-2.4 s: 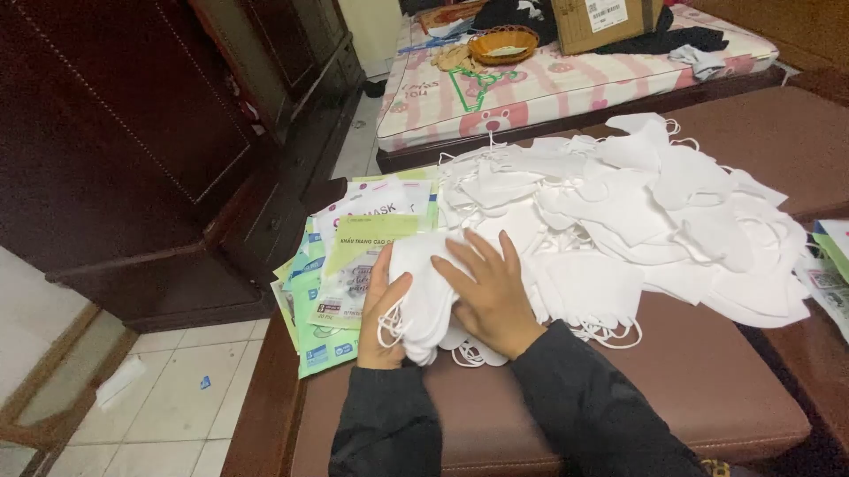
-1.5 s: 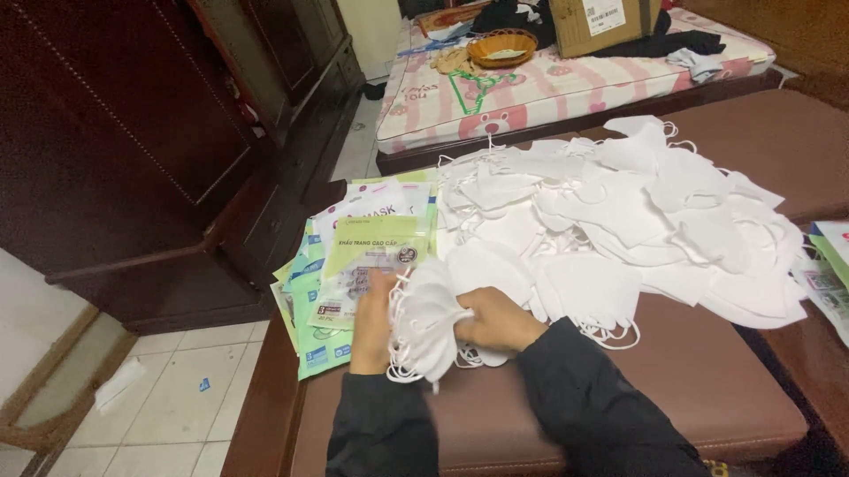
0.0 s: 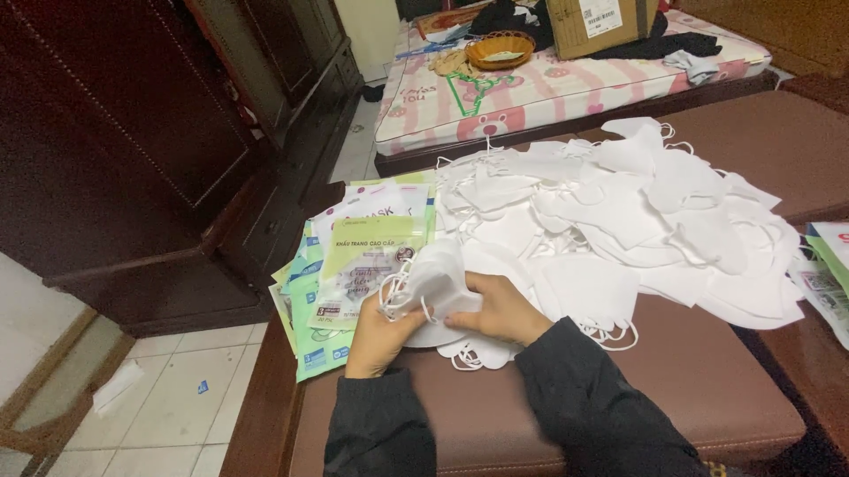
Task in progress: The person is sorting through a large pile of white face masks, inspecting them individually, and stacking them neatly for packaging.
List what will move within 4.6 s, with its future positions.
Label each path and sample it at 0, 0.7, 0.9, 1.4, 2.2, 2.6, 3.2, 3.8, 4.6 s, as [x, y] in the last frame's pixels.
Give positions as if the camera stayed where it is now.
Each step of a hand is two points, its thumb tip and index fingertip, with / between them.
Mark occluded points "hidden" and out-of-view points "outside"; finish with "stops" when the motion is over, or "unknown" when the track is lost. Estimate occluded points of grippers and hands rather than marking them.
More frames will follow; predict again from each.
stack of white face masks: [431, 291] [442, 318] [439, 307] [394, 282] stops
left hand: [433, 316]/[419, 284] [446, 356]/[439, 303] [435, 337]/[435, 301] [397, 288]/[377, 264] stops
right hand: [446, 325]/[452, 294] [462, 326]/[465, 316] [454, 330]/[452, 312] [453, 310]/[445, 277] [455, 295]/[453, 282] [450, 307]/[444, 290] [453, 299]/[443, 285] [450, 302]/[440, 289] [446, 321]/[441, 292]

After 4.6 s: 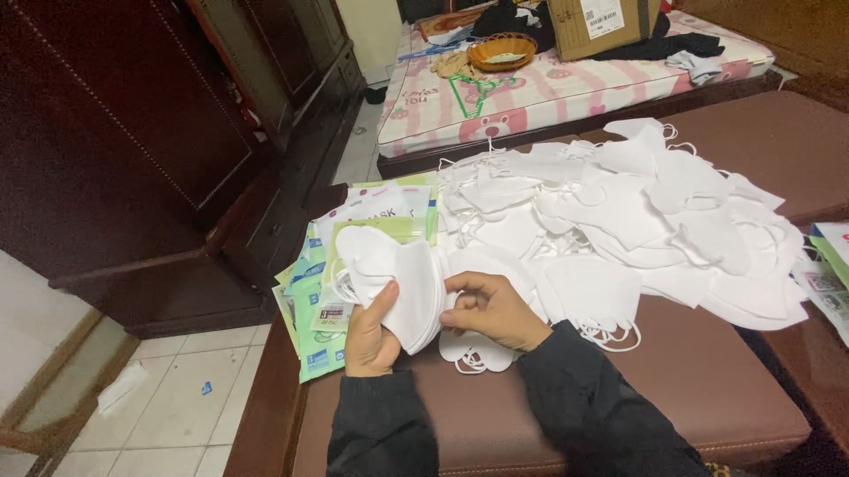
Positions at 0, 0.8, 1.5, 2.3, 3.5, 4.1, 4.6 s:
right hand: [447, 324]/[442, 294] [449, 335]/[440, 298] [443, 304]/[447, 262] [451, 293]/[435, 284] [450, 299]/[438, 278] [448, 314]/[438, 285] [448, 324]/[438, 287]

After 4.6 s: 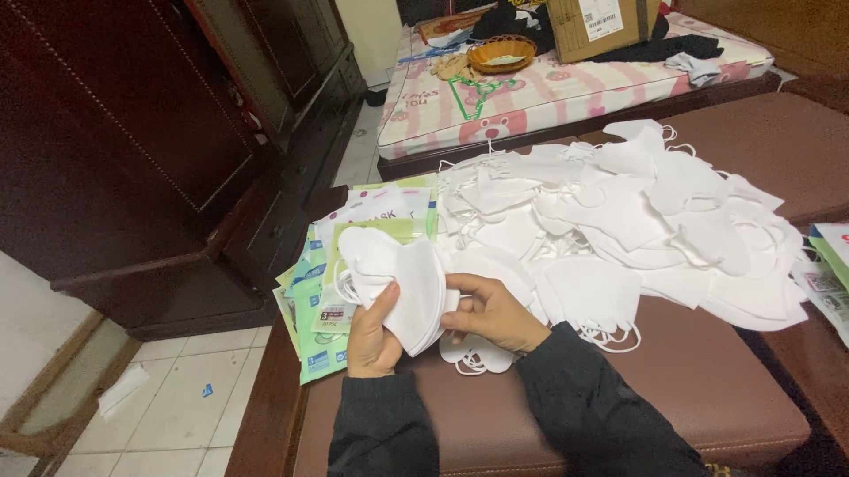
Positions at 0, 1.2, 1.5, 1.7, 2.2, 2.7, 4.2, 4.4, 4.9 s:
stack of white face masks: [397, 288] [405, 285] [423, 293] [433, 305] [446, 278] [474, 249] [535, 217] [547, 210] [555, 211]
yellow-green mask pouch with clear window: [369, 272] [369, 272] [369, 272] [369, 272] [369, 272] [371, 279] [463, 372] stops
left hand: [395, 293]/[385, 270] [404, 290]/[384, 264] [434, 318]/[409, 284] [437, 339]/[421, 298] [400, 288]/[390, 274] [345, 306]/[300, 297] [357, 308]/[341, 295] [340, 348]/[333, 328] [537, 359]/[487, 313]
right hand: [448, 325]/[438, 288] [450, 299]/[459, 245] [451, 324]/[452, 294] [459, 329]/[459, 307] [458, 287]/[469, 272] [477, 261]/[492, 242] [542, 243]/[542, 220] [553, 239]/[541, 219] [564, 240]/[549, 217]

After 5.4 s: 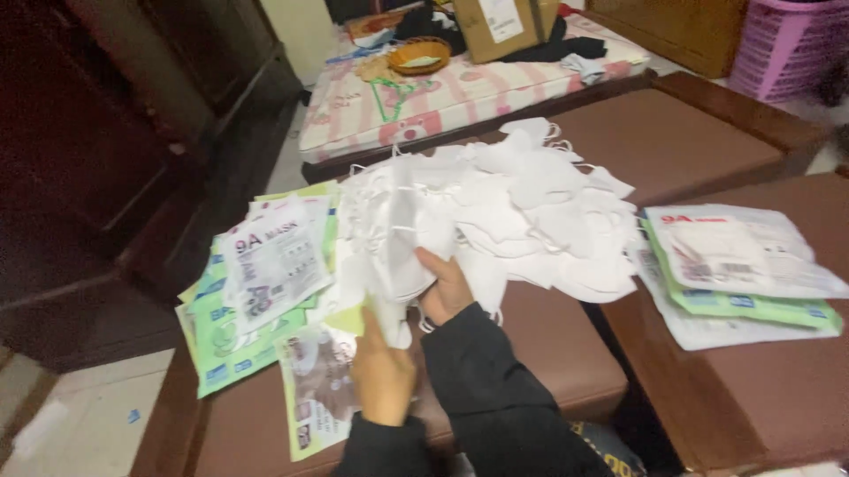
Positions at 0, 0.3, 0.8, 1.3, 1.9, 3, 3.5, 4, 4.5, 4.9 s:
stack of white face masks: [405, 236] [418, 275] [430, 437] [429, 473] [458, 403] [414, 378] [395, 367] [392, 367] [412, 413] [406, 411]
yellow-green mask pouch with clear window: [338, 378] [341, 368] [345, 378] [359, 368] [346, 358] [372, 353] [403, 361] [402, 365] [394, 402] [376, 389]
left hand: [396, 348]/[363, 308] [373, 365]/[368, 346] [394, 394]/[389, 371] [384, 417]/[394, 384] [345, 399]/[336, 369] [397, 394]/[391, 358] [470, 419]/[445, 373] [400, 427]/[400, 394] [339, 406]/[336, 383] [309, 391]/[315, 358]
right hand: [420, 257]/[416, 231] [445, 279]/[435, 271] [447, 405]/[420, 400] [440, 440]/[426, 445] [476, 372]/[452, 349] [454, 399]/[433, 337] [441, 367]/[432, 358] [466, 338]/[463, 317] [452, 371]/[438, 368] [438, 412]/[435, 403]

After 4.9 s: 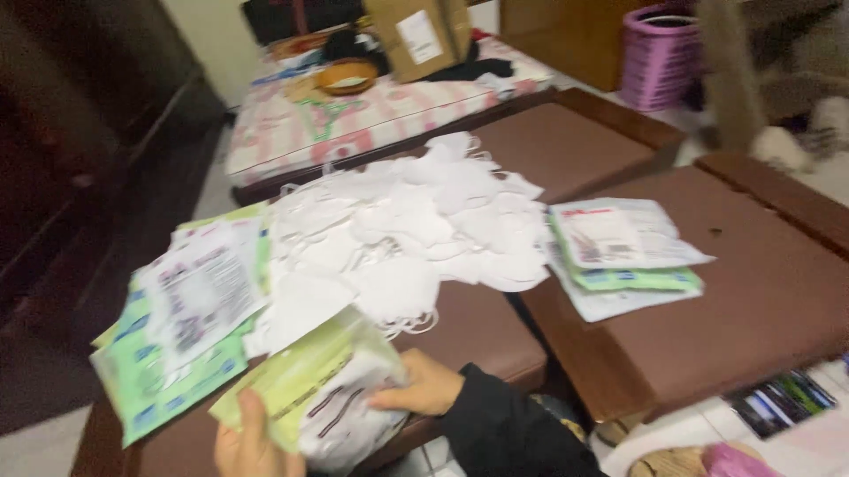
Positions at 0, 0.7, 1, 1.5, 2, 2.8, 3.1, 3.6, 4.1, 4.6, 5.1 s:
stack of white face masks: [348, 408] [465, 276] [607, 219] [570, 234] stops
yellow-green mask pouch with clear window: [318, 391] [464, 254] [609, 203] [574, 229] stops
white face mask: [305, 305] [305, 305] [305, 305] [305, 305] [305, 305] [305, 305] [305, 305] [305, 305] [296, 336] [291, 336] [225, 305]
left hand: [249, 398]/[254, 367] [340, 418]/[338, 403] [336, 419]/[334, 402] [338, 417]/[339, 400] [252, 295]/[264, 290] [250, 294]/[255, 290] [253, 295]/[255, 290] [265, 298]/[266, 293] [293, 317]/[283, 306] [271, 304]/[273, 300] [197, 309]/[194, 288]
right hand: [378, 405]/[375, 397] [494, 284]/[497, 298] [627, 219]/[629, 213] [539, 223]/[548, 203] [307, 312]/[322, 285] [308, 314]/[312, 288] [307, 307]/[305, 301] [314, 319]/[318, 299] [316, 311]/[317, 306] [311, 293]/[318, 288] [319, 327]/[330, 301]

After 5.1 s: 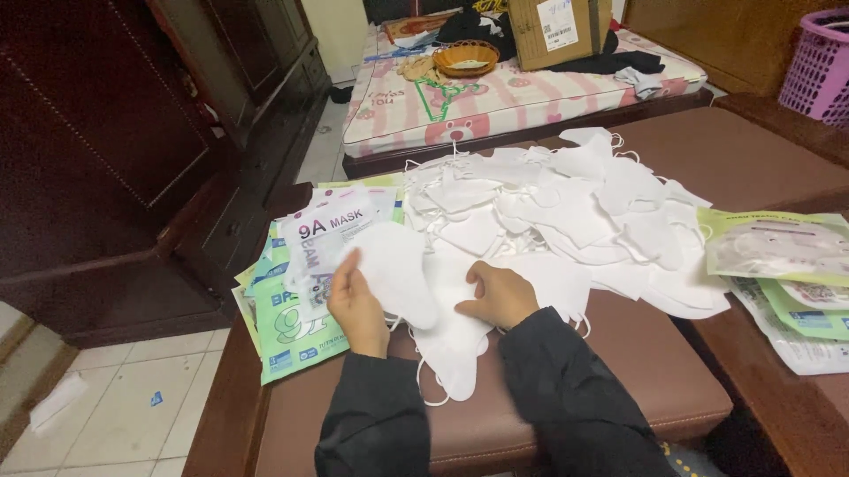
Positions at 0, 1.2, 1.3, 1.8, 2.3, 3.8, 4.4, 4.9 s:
white face mask: [395, 272] [389, 279] [392, 279] [389, 281] [442, 292] [443, 289] [371, 281] [374, 278]
white face mask: hidden [455, 296] [455, 296] [472, 271] [452, 287] [451, 287] [377, 281] [379, 278]
left hand: [356, 271]/[355, 249] [358, 266]/[314, 252] [357, 269]/[335, 250] [357, 272]/[355, 256] [409, 269]/[416, 266] [424, 274]/[417, 253] [352, 264]/[347, 253] [353, 265]/[349, 256]
right hand: [464, 309]/[473, 284] [477, 265]/[492, 252] [471, 280]/[487, 257] [505, 238]/[507, 235] [480, 246]/[481, 240] [476, 247]/[475, 247] [463, 293]/[461, 272] [455, 305]/[460, 277]

